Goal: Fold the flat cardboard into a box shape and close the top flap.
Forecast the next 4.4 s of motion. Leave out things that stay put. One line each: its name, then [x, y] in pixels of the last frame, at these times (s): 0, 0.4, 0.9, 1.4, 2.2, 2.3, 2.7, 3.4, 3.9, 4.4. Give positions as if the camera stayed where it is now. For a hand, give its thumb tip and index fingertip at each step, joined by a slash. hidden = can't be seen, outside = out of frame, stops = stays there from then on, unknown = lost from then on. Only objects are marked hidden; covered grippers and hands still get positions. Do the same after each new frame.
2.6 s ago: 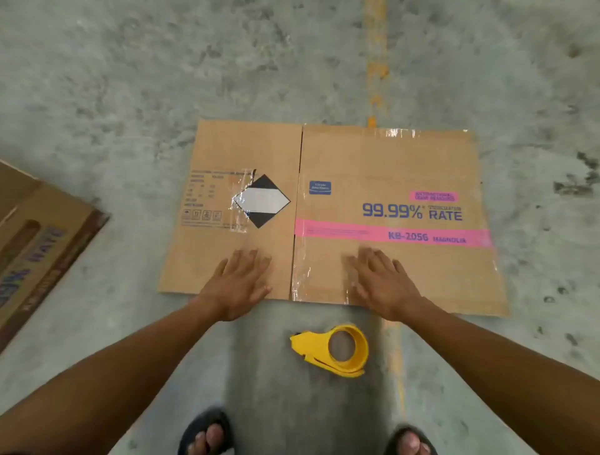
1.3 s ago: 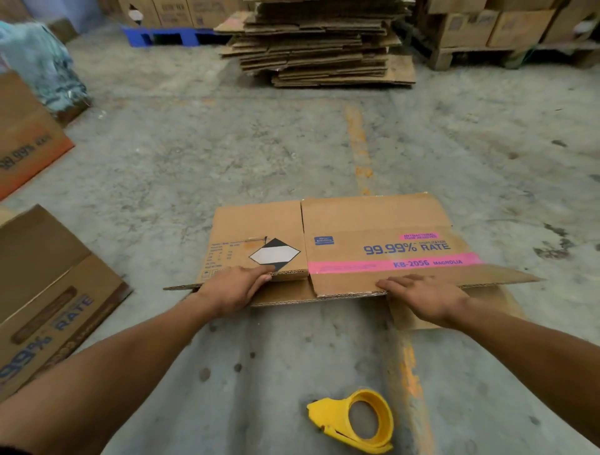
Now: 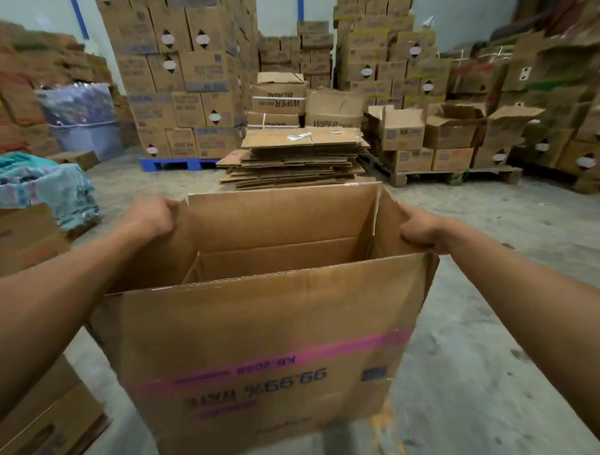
cardboard box with pink stripe: [272, 314] [282, 334] [287, 343] [283, 353] [282, 350] [281, 352] [285, 354] [283, 365] stops
left hand: [175, 216]/[183, 204] [179, 258]/[168, 237] [204, 262]/[199, 236] [232, 267]/[227, 275] [238, 309]/[219, 299] [233, 312]/[219, 298] [232, 328]/[219, 305] [249, 337]/[229, 318] [241, 393]/[275, 342] [207, 324]/[206, 303]
right hand: [402, 231]/[395, 195] [375, 241]/[379, 218] [381, 276]/[385, 248] [319, 288]/[322, 266] [314, 368]/[317, 351] [309, 356]/[316, 347] [284, 232]/[283, 203] [289, 254]/[296, 246] [278, 267]/[304, 283] [309, 299]/[314, 288]

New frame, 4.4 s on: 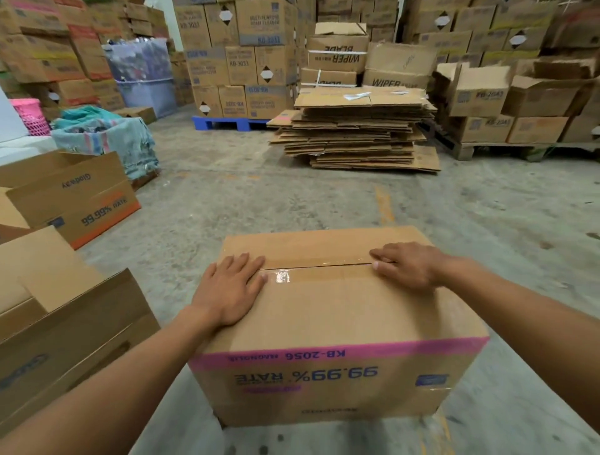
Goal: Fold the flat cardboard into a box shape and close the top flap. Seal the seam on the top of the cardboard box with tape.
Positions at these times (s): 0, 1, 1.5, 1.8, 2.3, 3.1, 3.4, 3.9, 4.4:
cardboard box with pink stripe: [333, 324] [384, 328] [387, 333] [385, 331] [397, 331] [396, 329] [397, 329] [392, 335] [379, 323]
yellow tape dispenser: hidden hidden outside outside outside outside outside [404, 237] [394, 247]
left hand: [265, 274]/[263, 255] [318, 264]/[311, 246] [324, 275]/[317, 252] [326, 275]/[317, 252] [325, 275]/[319, 252] [326, 272]/[319, 251] [325, 274]/[319, 252] [325, 274]/[321, 252] [330, 267]/[330, 250]
right hand: [370, 263]/[371, 254] [444, 282]/[448, 262] [446, 287]/[452, 266] [441, 284]/[443, 271] outside outside outside/[321, 446] [406, 215]/[384, 198] [388, 222]/[374, 216]

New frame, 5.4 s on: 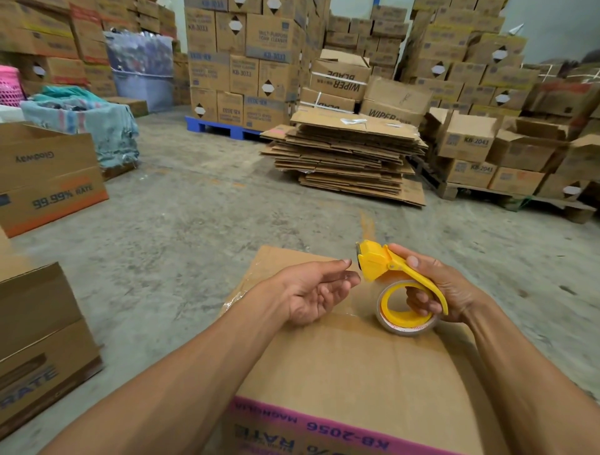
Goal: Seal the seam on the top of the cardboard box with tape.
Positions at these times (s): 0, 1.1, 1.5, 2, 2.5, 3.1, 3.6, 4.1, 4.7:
cardboard box with pink stripe: [356, 375] [356, 375] [356, 375] [356, 375] [356, 375] [357, 386] [360, 387] [363, 390] [379, 395]
yellow tape dispenser: [400, 286] [345, 290] [330, 297] [326, 299] [324, 301] [323, 302] [325, 302] [328, 300] [400, 319]
left hand: [352, 266]/[354, 277] [231, 263]/[233, 265] [224, 273]/[228, 275] [222, 285]/[225, 289] [218, 293]/[213, 307] [262, 303]/[247, 260] [263, 306]/[249, 273] [289, 323]/[276, 276] [318, 329]/[310, 286]
right hand: [411, 261]/[380, 248] [332, 268]/[314, 260] [313, 274]/[297, 268] [306, 280]/[292, 273] [304, 281]/[291, 274] [303, 281]/[289, 273] [304, 282]/[291, 274] [307, 278]/[293, 273] [372, 299]/[355, 293]

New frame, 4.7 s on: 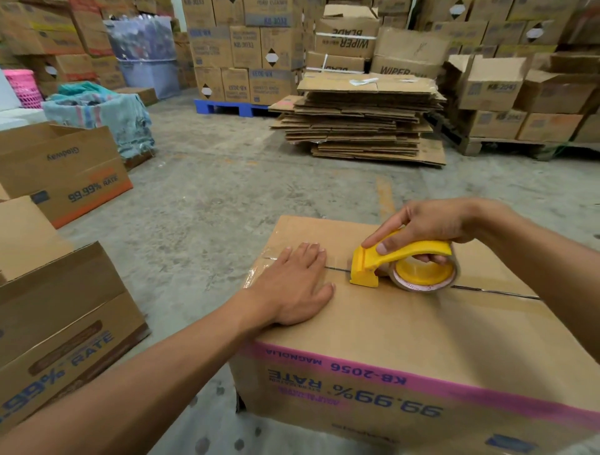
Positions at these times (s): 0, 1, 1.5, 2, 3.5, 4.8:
cardboard box with pink stripe: [394, 338] [396, 336] [388, 332] [378, 325] [379, 317] [371, 310]
yellow tape dispenser: [406, 265] [473, 269] [508, 269] [544, 270] outside outside
left hand: [332, 282]/[323, 246] [413, 300]/[393, 258] [419, 295]/[396, 254] [495, 309]/[469, 263] [584, 327]/[534, 271] outside/[574, 316]
right hand: [381, 251]/[365, 247] [453, 262]/[425, 255] [492, 261]/[458, 252] [524, 264]/[487, 255] outside outside

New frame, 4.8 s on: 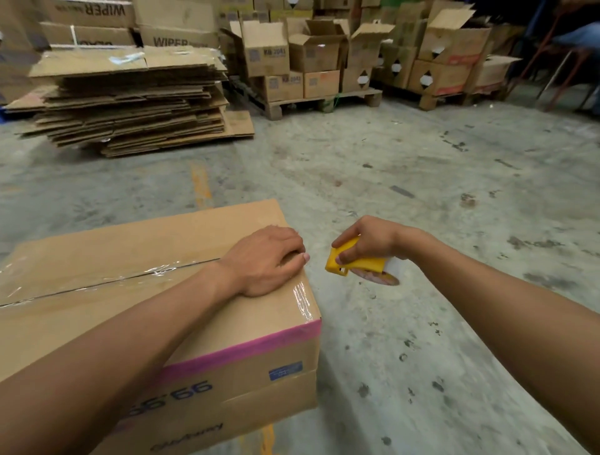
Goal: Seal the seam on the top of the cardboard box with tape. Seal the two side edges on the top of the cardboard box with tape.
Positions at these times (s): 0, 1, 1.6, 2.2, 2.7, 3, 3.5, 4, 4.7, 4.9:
cardboard box with pink stripe: [150, 333] [185, 325] stops
yellow tape dispenser: [361, 265] [371, 240] [371, 235] [360, 263] [337, 252] [304, 246] [294, 244] [294, 245] [296, 248] [300, 251]
left hand: [306, 251]/[297, 260] [304, 199]/[317, 250] [320, 222]/[330, 241] [249, 246]/[245, 246] [250, 197]/[249, 201] [273, 191]/[271, 195] [275, 200]/[274, 201] [256, 168]/[260, 170] [276, 190]/[297, 221] [281, 207]/[278, 232]
right hand: [336, 258]/[332, 244] [375, 205]/[340, 197] [373, 196]/[349, 213] [372, 229]/[340, 219] [328, 222]/[312, 212] [287, 214]/[289, 203] [278, 209]/[283, 200] [278, 211]/[285, 203] [280, 213]/[282, 210] [290, 218]/[291, 211]

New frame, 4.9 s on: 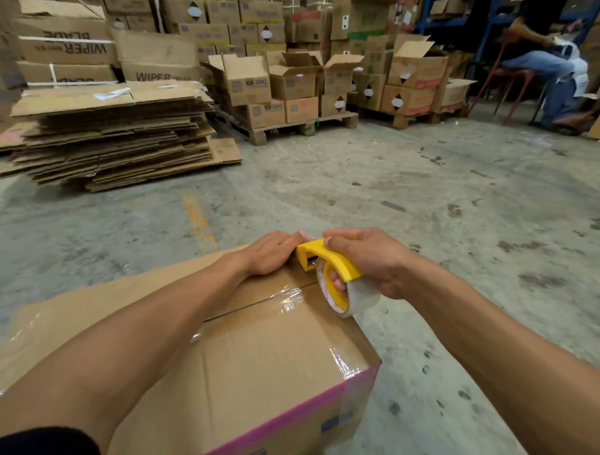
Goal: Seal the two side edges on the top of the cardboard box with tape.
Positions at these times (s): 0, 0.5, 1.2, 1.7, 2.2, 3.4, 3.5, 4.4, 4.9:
cardboard box with pink stripe: [206, 361] [204, 367] [196, 372] [182, 387] [187, 388] [171, 394] [170, 389] [189, 383] [227, 365]
yellow tape dispenser: [336, 274] [358, 319] [388, 367] [397, 405] outside outside outside outside outside
left hand: [304, 232]/[302, 257] [312, 255]/[328, 242] [319, 280]/[342, 271] [353, 318]/[377, 303] [355, 324]/[375, 312] [382, 356]/[372, 370] [377, 354]/[370, 370] [327, 282]/[333, 269] [28, 450]/[77, 388]
right hand: [325, 242]/[321, 235] [341, 285]/[336, 270] [360, 319]/[363, 326] [373, 351]/[364, 335] [417, 432]/[400, 403] outside outside outside outside

